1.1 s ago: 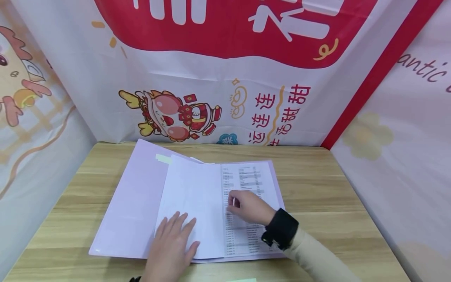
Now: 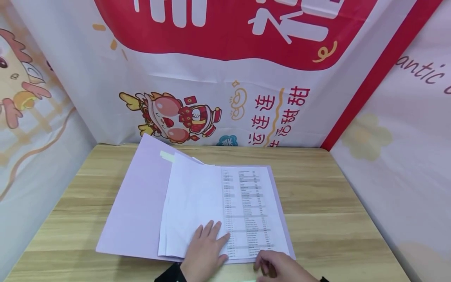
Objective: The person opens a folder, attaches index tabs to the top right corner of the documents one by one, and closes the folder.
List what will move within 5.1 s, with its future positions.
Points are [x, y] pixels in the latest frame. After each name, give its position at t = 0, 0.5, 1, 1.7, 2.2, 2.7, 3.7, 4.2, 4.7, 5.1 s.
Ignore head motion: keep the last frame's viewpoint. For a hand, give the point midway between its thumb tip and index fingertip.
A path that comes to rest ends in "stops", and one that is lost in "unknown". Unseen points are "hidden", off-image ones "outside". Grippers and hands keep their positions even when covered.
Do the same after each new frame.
pad of pale green index tabs: [247, 281] hidden hidden hidden [246, 278] [253, 250] [249, 234] stops
left hand: [226, 246] [226, 247] [226, 247] [226, 247] [225, 245] [226, 232] [237, 227] stops
right hand: [251, 275] [248, 280] [250, 281] outside [253, 279] [262, 253] [255, 235] [255, 232] stops

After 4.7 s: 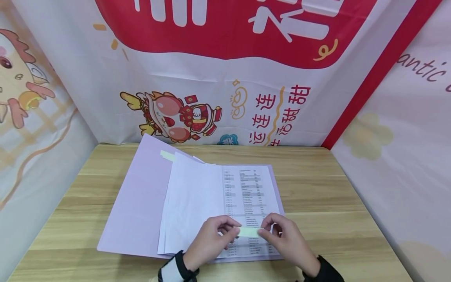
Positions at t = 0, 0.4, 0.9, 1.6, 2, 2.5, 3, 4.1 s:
pad of pale green index tabs: [249, 233] [248, 233] [248, 234] [247, 233] [246, 234] [243, 235] [243, 235] [239, 234]
left hand: [238, 227] [237, 228] [238, 228] [240, 232] [250, 237] [248, 236] [248, 237] [243, 237]
right hand: [256, 231] [255, 228] [252, 226] [250, 226] [248, 226] [253, 226] [256, 226] [259, 225]

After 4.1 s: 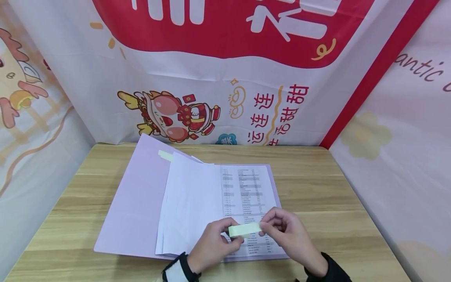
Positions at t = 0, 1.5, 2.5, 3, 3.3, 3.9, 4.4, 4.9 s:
pad of pale green index tabs: [237, 233] [242, 266] [243, 278] [236, 279] stops
single pale green index tab: [245, 229] [272, 216] [275, 215] [276, 200] [276, 183] [277, 169] [275, 165] [271, 165]
left hand: [241, 237] [242, 271] [240, 272] [241, 191] [247, 166] [248, 165] [251, 182] [251, 185]
right hand: [257, 224] [281, 212] [284, 212] [283, 196] [284, 181] [282, 167] [280, 164] [276, 164]

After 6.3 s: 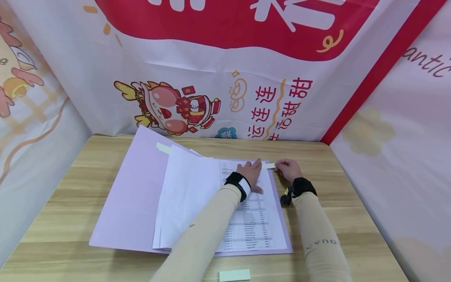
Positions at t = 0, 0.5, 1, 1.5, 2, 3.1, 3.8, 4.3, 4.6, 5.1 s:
right hand: [272, 164] [272, 164] [272, 164] [272, 164] [263, 166] stops

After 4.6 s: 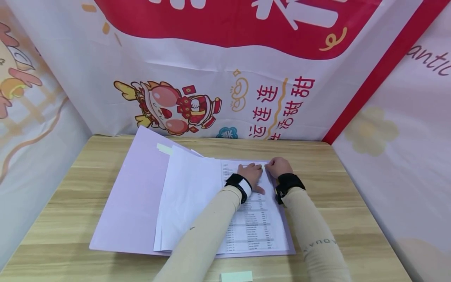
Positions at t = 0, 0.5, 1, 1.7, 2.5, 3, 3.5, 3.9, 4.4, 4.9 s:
left hand: [260, 181] [260, 181] [260, 182] [260, 189] [256, 199] [258, 224] [253, 228] stops
right hand: [265, 168] [266, 168] [270, 169] [270, 169] [271, 174] [276, 196] [282, 224] [283, 232] [281, 232] [279, 219]

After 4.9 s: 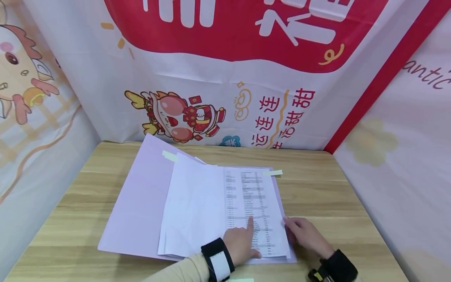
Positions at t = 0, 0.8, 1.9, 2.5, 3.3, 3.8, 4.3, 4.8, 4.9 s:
single pale green index tab: [273, 173] [273, 173] [257, 146] [183, 150] hidden hidden hidden hidden hidden
white sheet with printed table: [254, 211] [252, 212] [240, 200] [204, 205] [196, 209] stops
left hand: [254, 235] [258, 241] [229, 235] [200, 242] [180, 239] [174, 241] [184, 235] [219, 232] [226, 234]
right hand: [280, 225] [271, 212] [252, 192] [218, 196] [207, 203] [208, 204] [218, 203] [243, 219] [247, 223]

